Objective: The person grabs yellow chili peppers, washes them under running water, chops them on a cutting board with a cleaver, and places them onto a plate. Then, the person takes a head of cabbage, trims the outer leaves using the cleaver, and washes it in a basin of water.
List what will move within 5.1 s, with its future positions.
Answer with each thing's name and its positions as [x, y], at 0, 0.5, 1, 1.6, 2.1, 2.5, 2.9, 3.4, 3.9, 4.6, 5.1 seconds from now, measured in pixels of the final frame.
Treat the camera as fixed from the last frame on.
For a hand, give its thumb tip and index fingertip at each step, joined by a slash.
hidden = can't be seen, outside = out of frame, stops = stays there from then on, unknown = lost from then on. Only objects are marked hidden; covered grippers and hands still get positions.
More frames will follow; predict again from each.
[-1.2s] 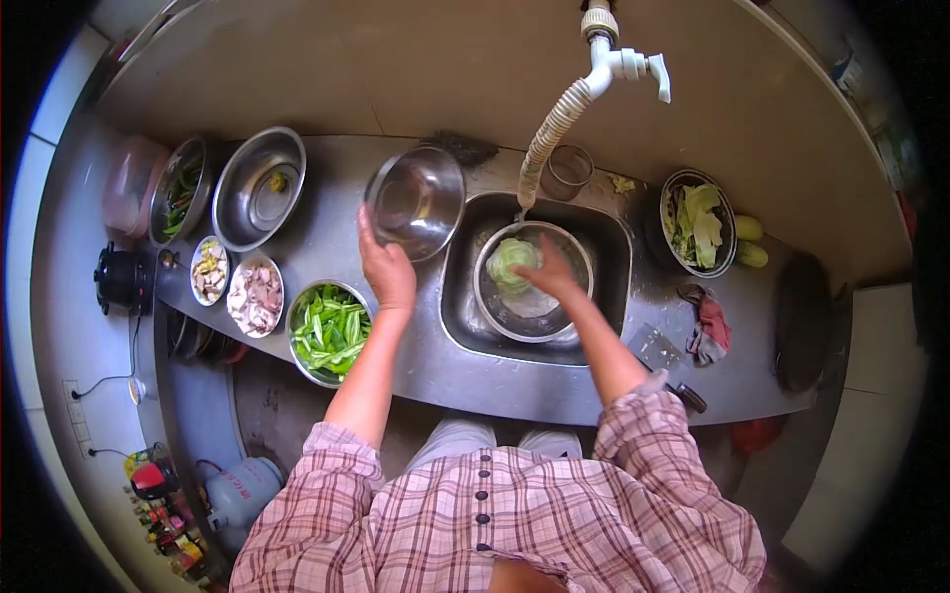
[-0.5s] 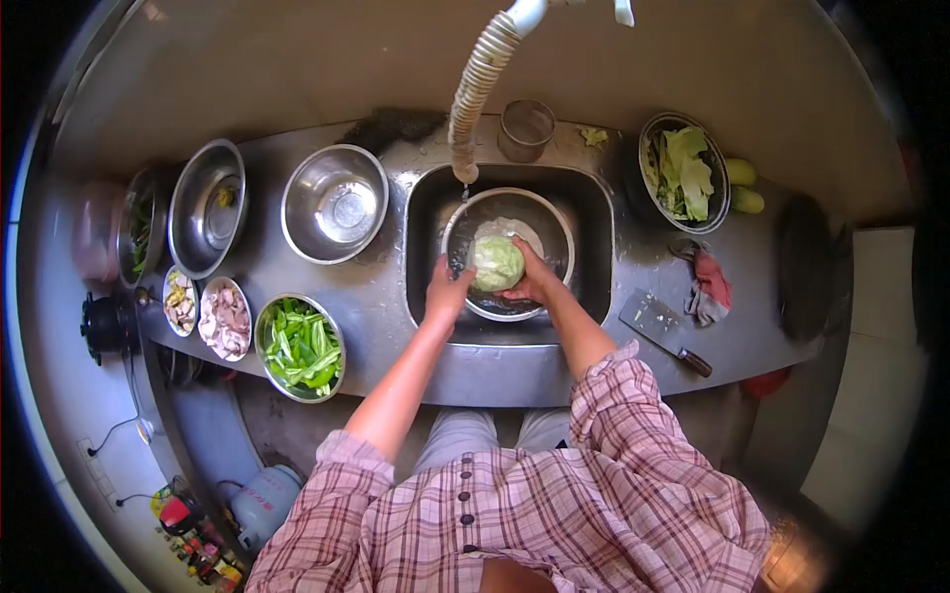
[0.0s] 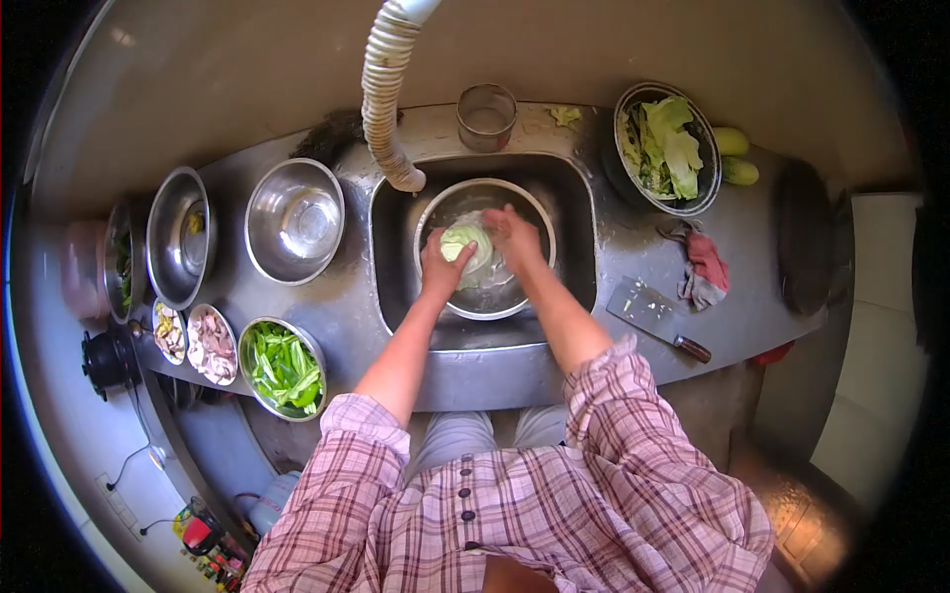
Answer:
head of cabbage: [466, 245] [466, 238] [471, 245] [477, 242] [483, 245] [489, 244] [488, 244] [489, 245] [492, 248] [486, 247] [478, 247]
left hand: [473, 248]/[441, 228] [450, 228]/[449, 226] [459, 236]/[446, 233] [473, 237]/[456, 227] [482, 237]/[465, 223] [487, 237]/[468, 223] [486, 235]/[465, 223] [490, 238]/[471, 222] [488, 235]/[469, 222] [479, 237]/[461, 223] [469, 236]/[456, 225]
right hand: [501, 208]/[488, 212] [460, 233]/[469, 209] [486, 227]/[488, 220] [502, 245]/[503, 241] [496, 242]/[508, 246] [509, 247]/[514, 250] [514, 249]/[516, 243] [513, 247]/[516, 246] [530, 238]/[528, 241] [507, 240]/[520, 228] [535, 204]/[530, 199]

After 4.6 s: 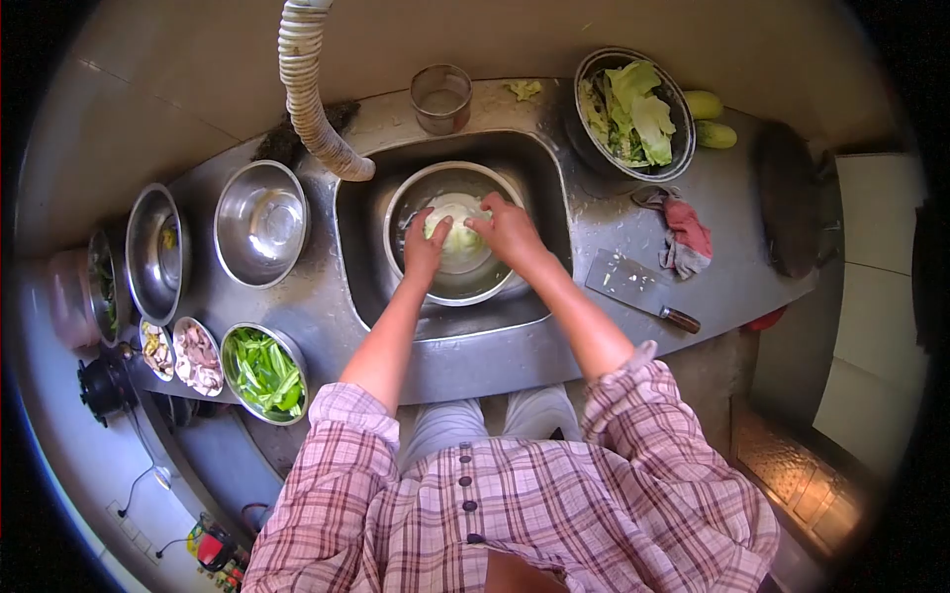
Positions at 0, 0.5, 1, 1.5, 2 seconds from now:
head of cabbage: [454, 231] [447, 232] [438, 227] stops
left hand: [447, 221]/[428, 209] [436, 222]/[423, 212] [451, 241]/[435, 209] [435, 238]/[426, 202] [419, 217]/[423, 220]
right hand: [474, 222]/[486, 208] [497, 182]/[491, 177] [504, 202]/[494, 189] [428, 233]/[424, 215] [464, 233]/[457, 219]

